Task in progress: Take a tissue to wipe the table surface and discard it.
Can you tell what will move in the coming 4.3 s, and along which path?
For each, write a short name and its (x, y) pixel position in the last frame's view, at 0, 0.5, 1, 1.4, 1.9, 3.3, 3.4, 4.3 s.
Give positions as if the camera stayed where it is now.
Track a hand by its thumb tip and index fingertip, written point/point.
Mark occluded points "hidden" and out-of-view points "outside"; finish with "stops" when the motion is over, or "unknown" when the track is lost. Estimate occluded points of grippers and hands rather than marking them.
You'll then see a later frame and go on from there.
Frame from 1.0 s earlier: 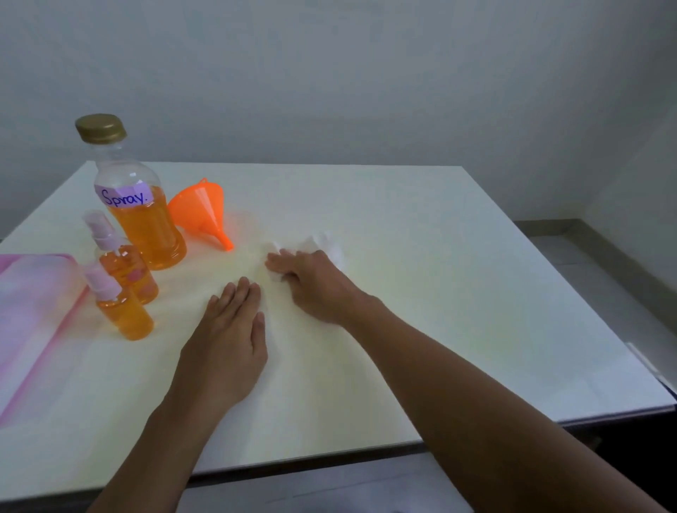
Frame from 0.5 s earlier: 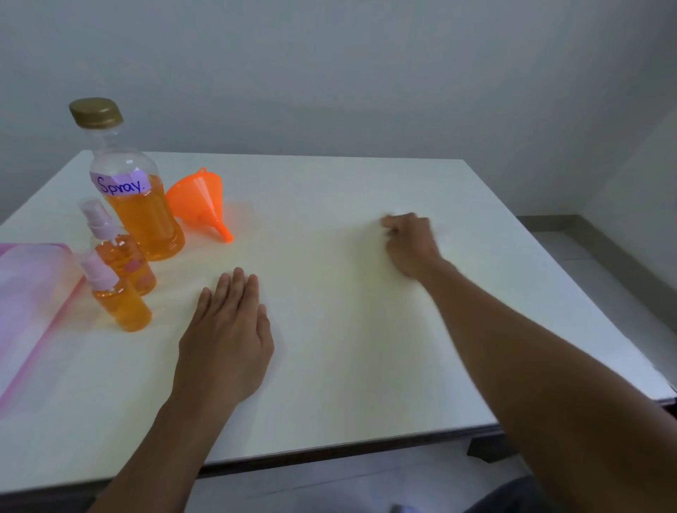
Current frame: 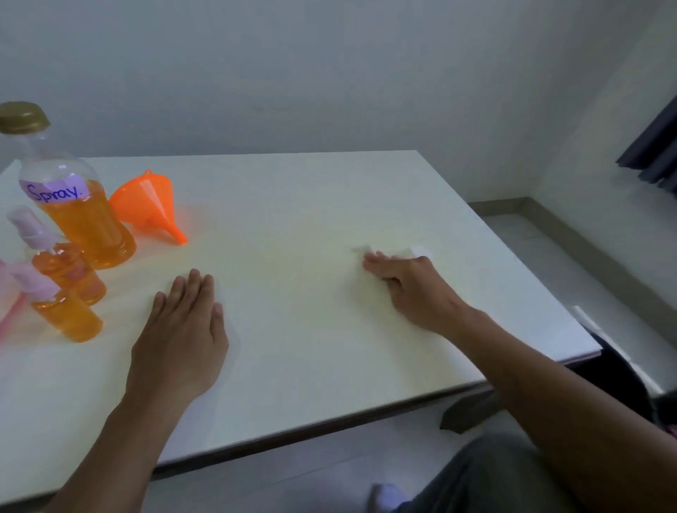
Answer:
white tissue: (404, 257) (306, 266) (408, 224) (290, 265) (341, 245) hidden hidden (569, 386)
left hand: (215, 303)/(203, 270) (216, 301)/(205, 269) (215, 301)/(203, 269) (215, 302)/(188, 273) (225, 314)/(200, 278) (244, 319)/(236, 282) (308, 322)/(305, 281) (516, 341)/(499, 308)
right hand: (398, 268)/(375, 253) (299, 296)/(267, 279) (381, 228)/(368, 217) (295, 300)/(256, 281) (326, 273)/(303, 254) (448, 286)/(427, 244) (458, 290)/(436, 253) (571, 385)/(570, 375)

